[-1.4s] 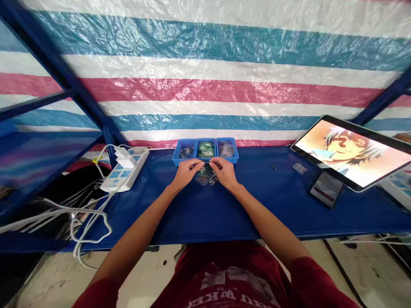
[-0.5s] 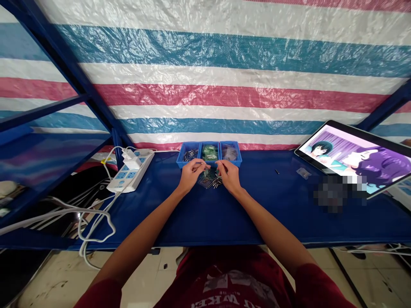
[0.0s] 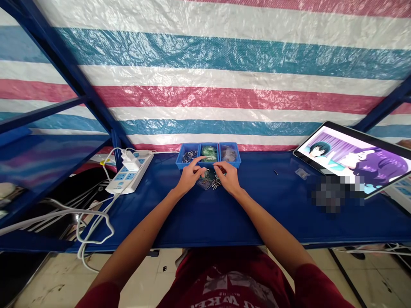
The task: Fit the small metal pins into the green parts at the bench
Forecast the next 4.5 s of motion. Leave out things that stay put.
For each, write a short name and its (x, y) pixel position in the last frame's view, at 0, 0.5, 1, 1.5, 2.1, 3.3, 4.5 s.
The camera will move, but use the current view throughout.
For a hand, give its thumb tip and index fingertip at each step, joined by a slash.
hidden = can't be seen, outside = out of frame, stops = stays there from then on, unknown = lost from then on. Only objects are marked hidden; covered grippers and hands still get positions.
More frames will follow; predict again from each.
small green part with metal pin: (208, 169) (208, 169) (211, 168) (208, 169) (209, 166) (191, 153) hidden
left hand: (207, 169)/(206, 157) (206, 168)/(207, 162) (209, 171)/(208, 171) (206, 169)/(205, 175) (207, 166)/(209, 167) (192, 155)/(192, 152) (212, 184)/(207, 184)
right hand: (215, 166)/(212, 167) (212, 169)/(210, 172) (217, 165)/(215, 167) (213, 167)/(214, 168) (213, 166)/(210, 171) (216, 164)/(213, 170) (227, 188)/(228, 185)

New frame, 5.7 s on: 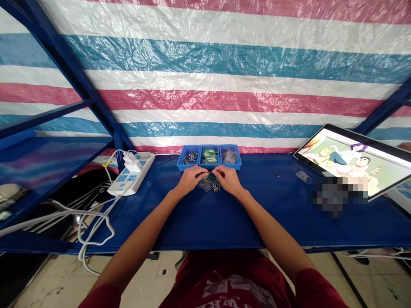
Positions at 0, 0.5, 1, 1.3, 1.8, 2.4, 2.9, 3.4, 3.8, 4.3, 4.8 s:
left hand: (208, 174)/(209, 175) (207, 172)/(206, 176) (206, 170)/(205, 176) (207, 171)/(205, 169) (206, 169)/(205, 170) (203, 164)/(203, 165) (208, 171)/(211, 166) (208, 170)/(209, 164) (207, 169)/(206, 173) (208, 170)/(208, 170) (207, 170)/(207, 169)

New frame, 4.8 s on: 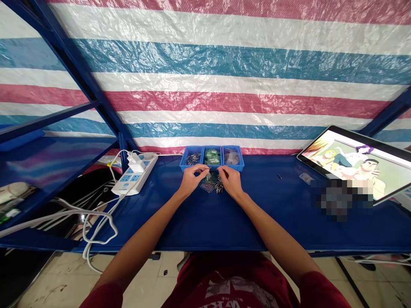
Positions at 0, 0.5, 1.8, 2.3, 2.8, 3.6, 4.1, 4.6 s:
small green part with metal pin: (213, 170) (211, 172) (211, 170) (215, 172) (210, 174) (209, 169) (195, 159) hidden
left hand: (209, 170)/(209, 169) (210, 171)/(211, 169) (207, 167)/(210, 165) (211, 174)/(214, 174) (210, 170)/(209, 172) (208, 168)/(208, 167) (197, 161)/(197, 153) (207, 172)/(211, 171)
right hand: (219, 169)/(215, 171) (214, 174)/(213, 176) (218, 169)/(216, 176) (221, 167)/(217, 174) (212, 176)/(211, 177) (218, 169)/(215, 171) (220, 169)/(218, 173) (219, 181)/(219, 181)

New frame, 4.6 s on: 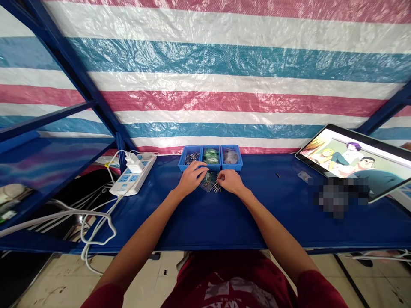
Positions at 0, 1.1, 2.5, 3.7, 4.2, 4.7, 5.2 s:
small green part with metal pin: hidden (220, 178) (211, 170) (210, 170) (211, 170) (210, 168) (209, 173)
left hand: (206, 171)/(210, 171) (217, 191)/(213, 190) (208, 171)/(208, 175) (207, 169)/(207, 172) (208, 170)/(208, 170) (207, 169)/(209, 168) (208, 169)/(208, 164)
right hand: (218, 180)/(218, 181) (220, 185)/(222, 186) (214, 170)/(214, 172) (214, 171)/(214, 174) (213, 171)/(215, 177) (217, 168)/(214, 173) (210, 175)/(210, 176)

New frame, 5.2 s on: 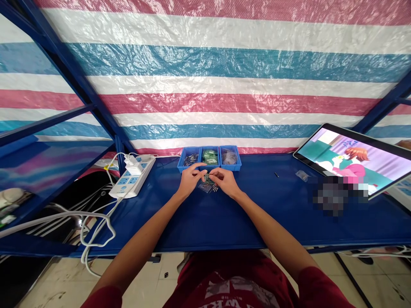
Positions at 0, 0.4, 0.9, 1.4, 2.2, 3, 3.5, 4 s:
left hand: (207, 170)/(207, 165) (207, 171)/(207, 168) (207, 169)/(205, 177) (208, 171)/(209, 170) (207, 170)/(207, 167) (207, 170)/(205, 178) (206, 171)/(206, 175) (208, 172)/(207, 171)

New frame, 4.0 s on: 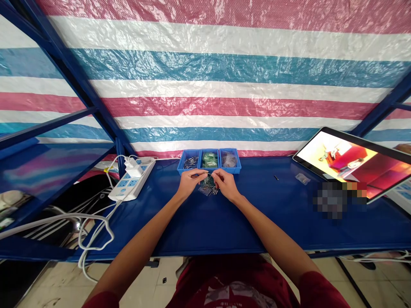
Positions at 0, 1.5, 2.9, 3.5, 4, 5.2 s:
right hand: (213, 174)/(212, 178) (213, 173)/(214, 181) (211, 198)/(211, 188) (212, 195)/(213, 188) (214, 197)/(213, 188) (214, 192)/(213, 191)

